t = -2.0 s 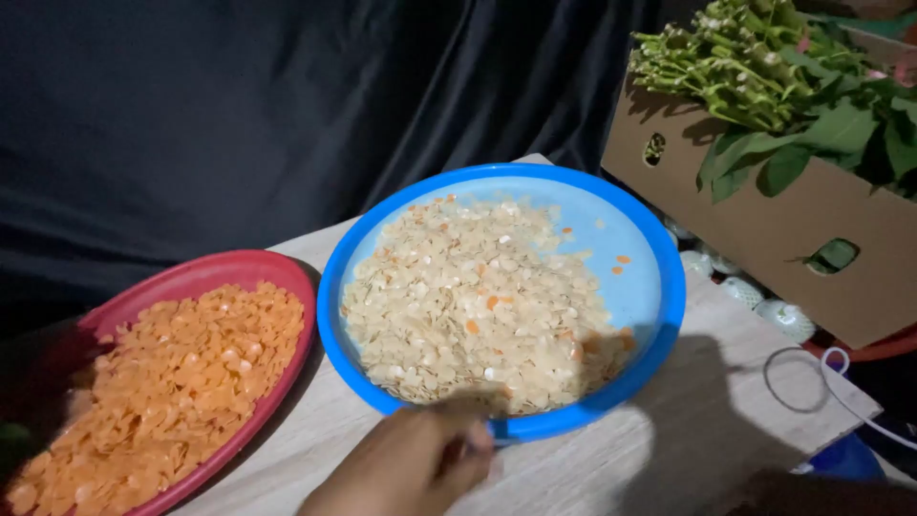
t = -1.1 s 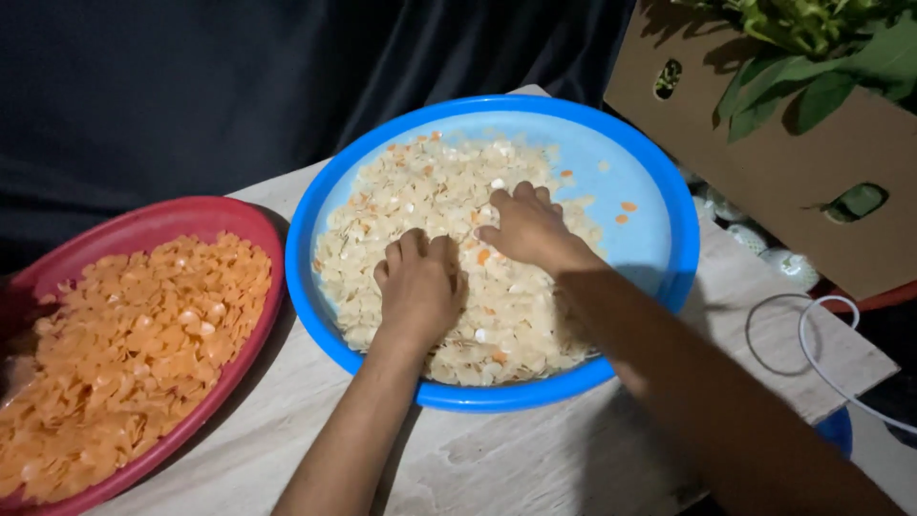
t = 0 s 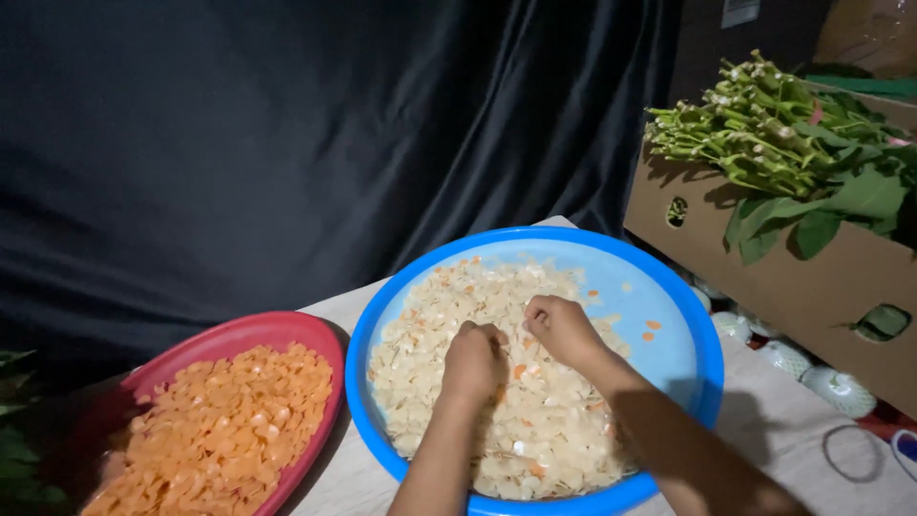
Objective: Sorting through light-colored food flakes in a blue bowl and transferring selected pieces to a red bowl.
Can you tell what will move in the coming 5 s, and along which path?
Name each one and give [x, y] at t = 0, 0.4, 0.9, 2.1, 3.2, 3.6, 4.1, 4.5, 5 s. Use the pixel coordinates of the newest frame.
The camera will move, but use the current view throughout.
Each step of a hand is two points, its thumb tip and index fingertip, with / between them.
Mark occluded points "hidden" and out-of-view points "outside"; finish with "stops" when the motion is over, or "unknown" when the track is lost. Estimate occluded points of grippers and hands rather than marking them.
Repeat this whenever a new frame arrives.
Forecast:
left hand: [500, 354]/[502, 347] [488, 337]/[494, 332] [491, 343]/[489, 331] [515, 358]/[514, 357] [500, 326]/[505, 332] [480, 317]/[493, 304] [475, 313]/[486, 302] [480, 316]/[489, 306] [482, 315]/[491, 309]
right hand: [528, 322]/[526, 326] [532, 315]/[523, 312] [512, 379]/[511, 367] [530, 329]/[520, 331] [526, 315]/[518, 313] [524, 315]/[519, 310] [518, 338]/[512, 336] [513, 340]/[511, 338] [512, 331]/[509, 333]

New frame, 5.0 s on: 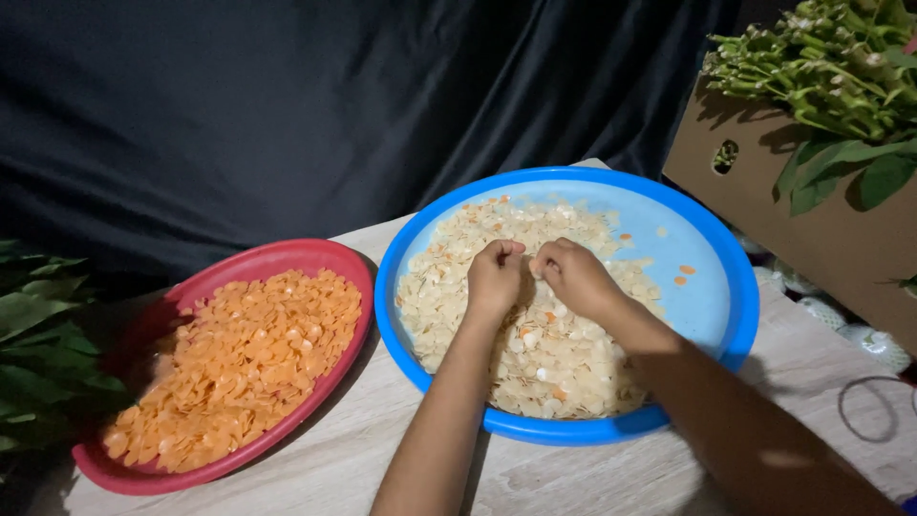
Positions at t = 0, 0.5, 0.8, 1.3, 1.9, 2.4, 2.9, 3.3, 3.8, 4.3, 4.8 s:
left hand: [513, 255]/[522, 249] [511, 250]/[526, 247] [508, 245]/[533, 252] [506, 244]/[529, 251] [504, 245]/[525, 252] [493, 241]/[511, 242] [499, 245]/[524, 255] [491, 244]/[513, 247] [489, 241]/[510, 241] [495, 243]/[515, 247] [514, 247]/[542, 263]
right hand: [542, 272]/[539, 274] [546, 253]/[540, 248] [537, 252]/[531, 241] [570, 287]/[568, 289] [576, 271]/[567, 268] [549, 275]/[536, 274] [539, 256]/[526, 248] [527, 289]/[525, 283] [541, 278]/[534, 272] [545, 267]/[536, 256] [550, 262]/[538, 247]

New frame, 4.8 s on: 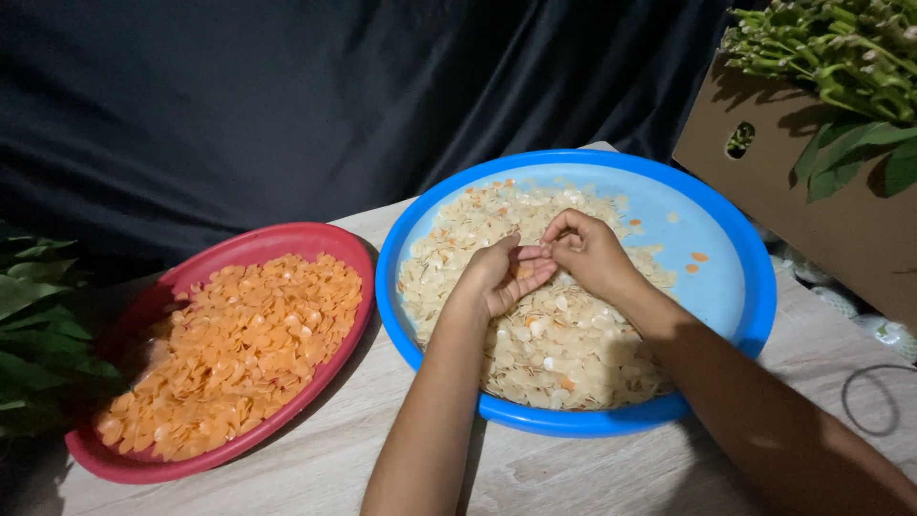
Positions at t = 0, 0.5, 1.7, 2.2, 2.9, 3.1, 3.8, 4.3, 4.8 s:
left hand: [517, 236]/[546, 253] [511, 234]/[537, 247] [504, 233]/[526, 237] [503, 232]/[524, 235] [509, 233]/[529, 238] [513, 233]/[533, 240] [526, 238]/[546, 251] stops
right hand: [554, 251]/[542, 236] [575, 236]/[562, 224] [540, 321]/[527, 304] [555, 271]/[545, 268] [552, 289]/[552, 291] [559, 266]/[551, 265] [559, 256]/[558, 248] [562, 259]/[566, 252] [569, 238]/[566, 241]

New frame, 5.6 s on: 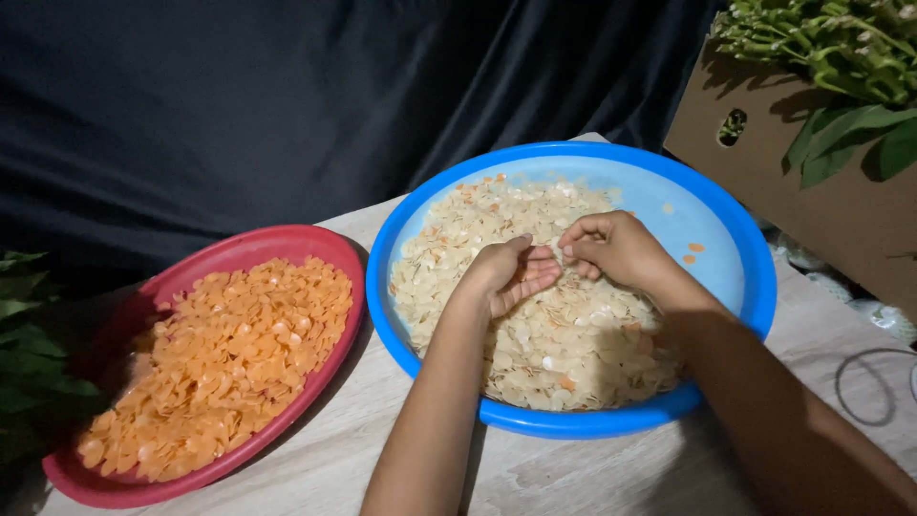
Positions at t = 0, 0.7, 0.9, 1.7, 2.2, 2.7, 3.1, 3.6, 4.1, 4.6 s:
left hand: [529, 235]/[552, 254] [516, 230]/[550, 252] [516, 237]/[546, 255] [511, 240]/[537, 257] [517, 240]/[543, 259] [532, 240]/[563, 263] [525, 242]/[543, 261] [494, 242]/[517, 256] [486, 238]/[512, 249] [513, 246]/[540, 264]
right hand: [571, 252]/[563, 249] [562, 226]/[539, 213] [633, 215]/[615, 210] [675, 272]/[681, 268] [630, 294]/[639, 293] [575, 253]/[552, 240] [641, 347]/[643, 324] [564, 279]/[552, 266] [579, 257]/[558, 246] [551, 257]/[544, 251]

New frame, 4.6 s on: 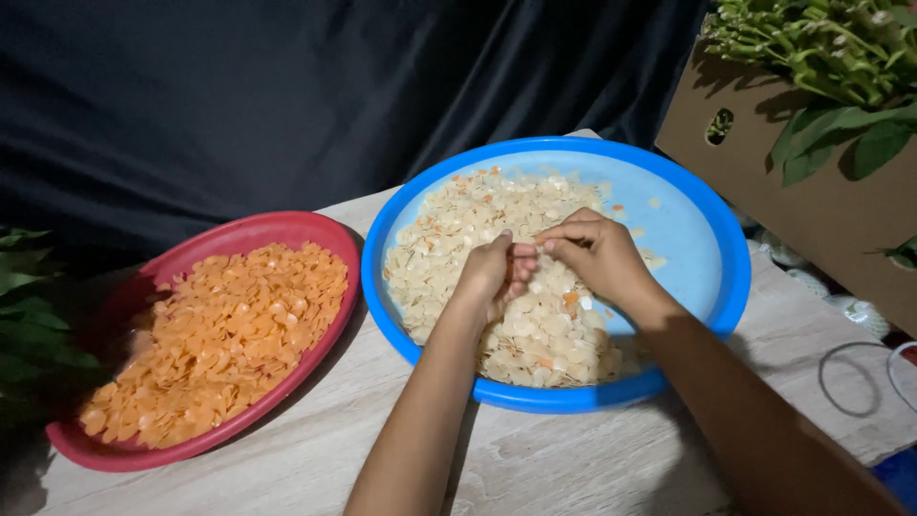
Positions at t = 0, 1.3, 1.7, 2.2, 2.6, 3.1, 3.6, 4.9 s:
left hand: [508, 233]/[533, 251] [516, 238]/[538, 254] [507, 238]/[532, 252] [476, 230]/[494, 237] [480, 227]/[499, 235] [479, 225]/[498, 234] [480, 225]/[501, 234] [469, 227]/[489, 235]
right hand: [544, 244]/[538, 237] [578, 295]/[577, 300] [562, 249]/[550, 233] [540, 257]/[538, 259] [545, 241]/[532, 243] [527, 257]/[520, 250] [536, 248]/[527, 250] [533, 252]/[527, 252]

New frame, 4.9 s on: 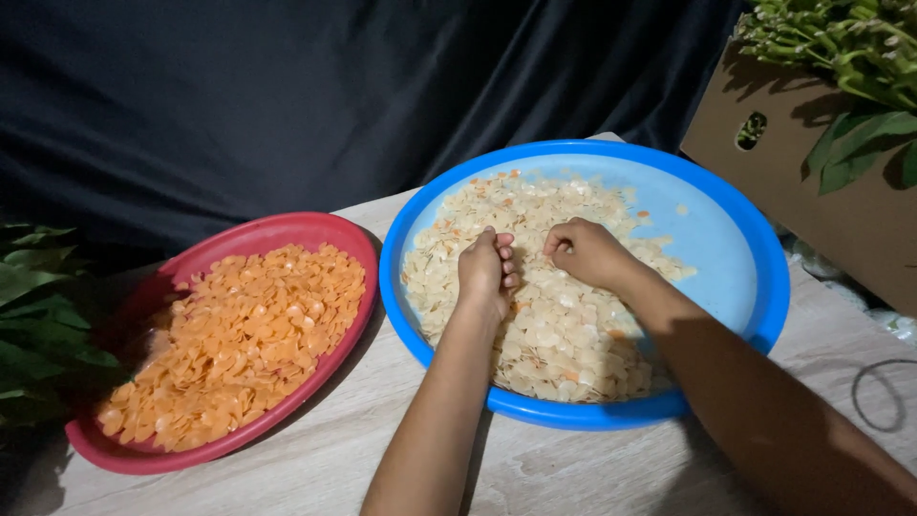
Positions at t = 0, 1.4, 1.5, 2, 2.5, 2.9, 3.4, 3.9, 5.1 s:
left hand: [490, 230]/[510, 239] [470, 229]/[488, 236] [471, 229]/[489, 236] [490, 230]/[513, 243] [483, 228]/[511, 241] [490, 229]/[520, 247] [497, 228]/[511, 250] [493, 227]/[511, 246] [511, 233]/[529, 255]
right hand: [554, 257]/[548, 256] [546, 286]/[541, 294] [544, 292]/[533, 295] [546, 267]/[543, 269] [538, 298]/[527, 292] [542, 282]/[540, 280] [551, 298]/[538, 310] [556, 302]/[539, 294] [565, 263]/[558, 268]

